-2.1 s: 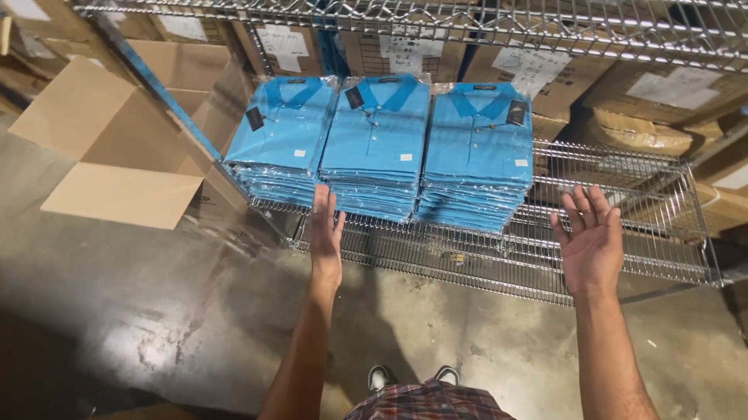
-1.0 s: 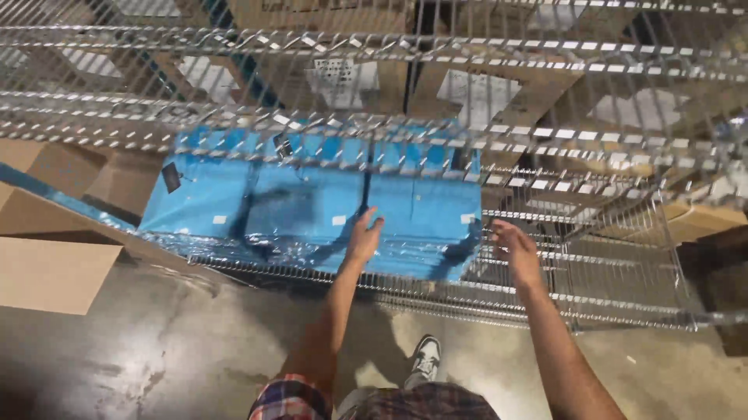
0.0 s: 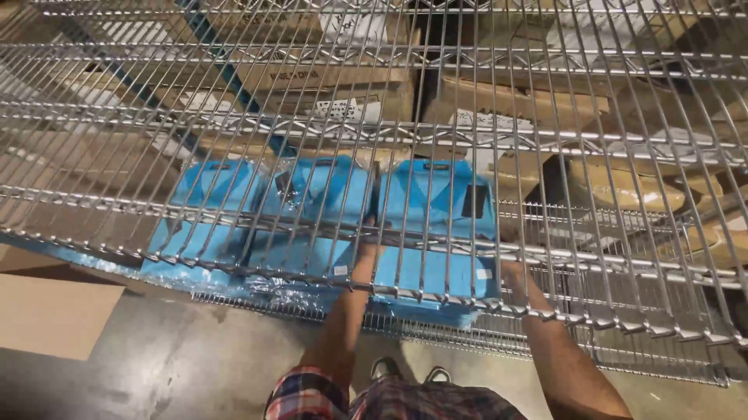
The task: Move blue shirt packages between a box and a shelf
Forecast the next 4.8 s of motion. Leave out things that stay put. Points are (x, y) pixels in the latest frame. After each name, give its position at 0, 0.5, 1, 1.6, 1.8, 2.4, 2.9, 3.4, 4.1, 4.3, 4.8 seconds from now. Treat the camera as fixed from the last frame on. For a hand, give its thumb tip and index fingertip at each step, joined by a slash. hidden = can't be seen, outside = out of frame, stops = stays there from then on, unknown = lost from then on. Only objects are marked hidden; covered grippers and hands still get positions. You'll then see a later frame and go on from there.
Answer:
bagged blue polo shirts: (436, 229) (428, 230) (416, 240) (309, 311) (266, 346) outside outside outside outside outside outside
left hand: (371, 212)/(377, 218) (385, 235)/(374, 220) (362, 250)/(344, 232) (257, 355)/(234, 334) (212, 412)/(186, 391) outside outside outside outside outside outside
right hand: (478, 239)/(488, 244) (469, 246)/(490, 258) (463, 255)/(478, 251) (370, 303)/(366, 270) (336, 322)/(329, 288) (240, 384)/(234, 352) outside/(201, 358) outside/(137, 377) (4, 316)/(16, 297) outside/(14, 276) outside/(17, 235)

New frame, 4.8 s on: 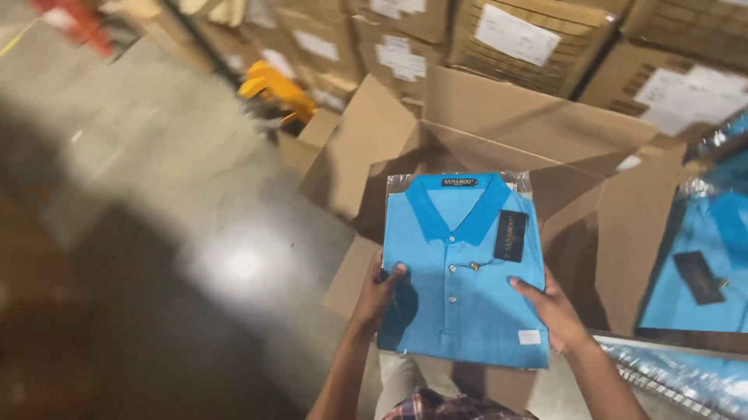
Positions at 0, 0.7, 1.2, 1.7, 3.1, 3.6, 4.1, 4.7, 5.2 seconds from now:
bagged blue polo shirts: (462, 266) (459, 225) (446, 238) (443, 233) (449, 220) stops
left hand: (404, 265)/(399, 251) (419, 210)/(418, 202) (412, 225)/(410, 219) (434, 224)/(415, 213) (412, 189)/(420, 191) (381, 212)/(391, 211) (434, 219)/(443, 222) (562, 326)/(568, 334) outside
right hand: (514, 280)/(519, 256) (491, 225)/(505, 222) (471, 265)/(483, 251) (466, 259)/(470, 263) (496, 212)/(480, 212) (564, 283)/(536, 270) (597, 330)/(568, 307) outside outside

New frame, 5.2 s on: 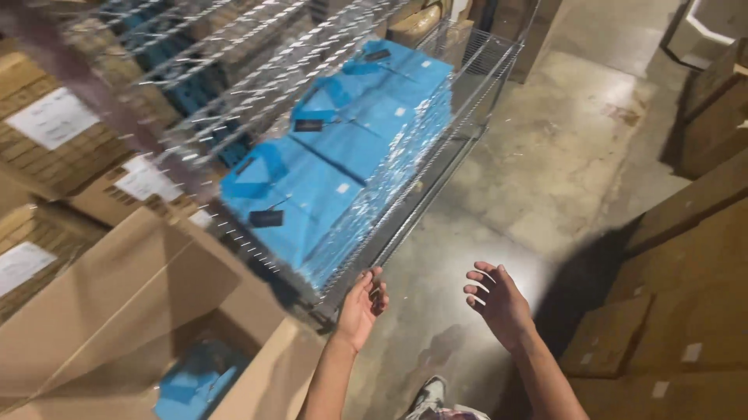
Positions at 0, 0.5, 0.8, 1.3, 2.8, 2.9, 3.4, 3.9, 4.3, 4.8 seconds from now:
bagged blue polo shirts: (400, 72) (400, 72) (400, 72) (400, 72) (400, 81) (401, 80) (407, 87) (417, 81) (430, 73) (449, 65)
left hand: (370, 276)/(377, 272) (418, 212)/(424, 209) (420, 159)/(421, 158) (398, 90)/(402, 90) (386, 119)/(379, 116) (385, 118)/(380, 116) (393, 107)/(373, 122) (394, 102)/(381, 115) (419, 89)/(394, 102) (430, 89)/(408, 102)
right hand: (499, 268)/(477, 268) (537, 205)/(515, 208) (528, 148)/(510, 153) (502, 64)/(484, 70) (439, 63)/(433, 71) (436, 67)/(432, 71) (439, 74)/(438, 74) (451, 65)/(448, 70) (457, 69)/(451, 70) (468, 52)/(453, 45)

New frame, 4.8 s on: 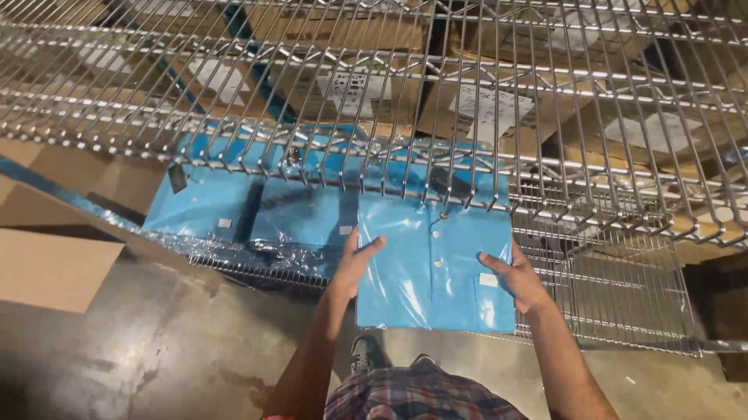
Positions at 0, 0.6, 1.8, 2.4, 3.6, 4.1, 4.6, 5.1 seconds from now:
bagged blue polo shirts: (435, 243) (430, 253) (127, 367) (13, 361) outside outside (75, 186) (156, 211)
left hand: (381, 239)/(365, 221) (381, 253)/(370, 235) outside outside outside outside (44, 185)/(49, 180) (138, 210)/(140, 198)
right hand: (477, 259)/(489, 233) (477, 265)/(484, 241) (198, 336)/(201, 306) (87, 322)/(89, 297) outside outside/(2, 199) (73, 186)/(108, 183) (157, 211)/(182, 205)

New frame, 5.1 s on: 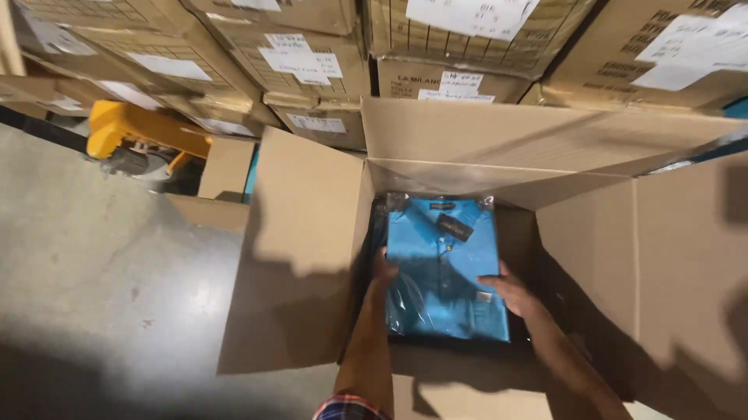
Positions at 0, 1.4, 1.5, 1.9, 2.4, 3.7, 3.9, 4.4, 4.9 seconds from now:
bagged blue polo shirts: (444, 266) (417, 263) (416, 261) (426, 255) (426, 255) (426, 255) (426, 255) (426, 255) hidden
left hand: (406, 260)/(394, 237) (399, 281)/(388, 274) (400, 281)/(390, 275) (390, 263)/(399, 255) (322, 308)/(341, 294) outside outside outside outside
right hand: (474, 279)/(487, 257) (460, 282)/(464, 272) (457, 287)/(461, 271) (492, 274)/(470, 270) outside/(711, 373) outside outside outside outside

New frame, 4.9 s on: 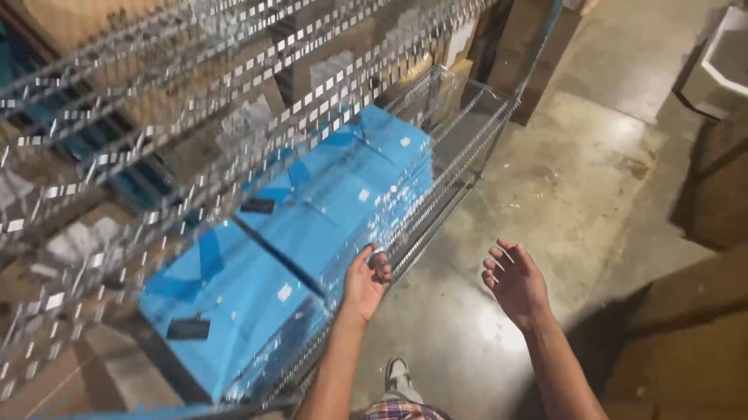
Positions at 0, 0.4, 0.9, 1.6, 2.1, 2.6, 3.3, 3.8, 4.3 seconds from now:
bagged blue polo shirts: (383, 142) (383, 142) (383, 142) (383, 142) (381, 141) (379, 146) (393, 147) (419, 130) (422, 128)
left hand: (369, 248)/(374, 246) (370, 197)/(374, 196) (366, 178)/(368, 176) (355, 186)/(352, 190) (347, 175)/(351, 193) (351, 175)/(345, 187) (378, 173)/(358, 181) (400, 148)/(372, 171) (395, 157)/(365, 174)
right hand: (520, 246)/(500, 241) (488, 178)/(473, 178) (460, 125)/(448, 130) (437, 109)/(427, 116) (424, 120)/(427, 128) (413, 123)/(405, 127) (417, 131)/(415, 134) (438, 119)/(425, 115) (441, 110)/(427, 107)

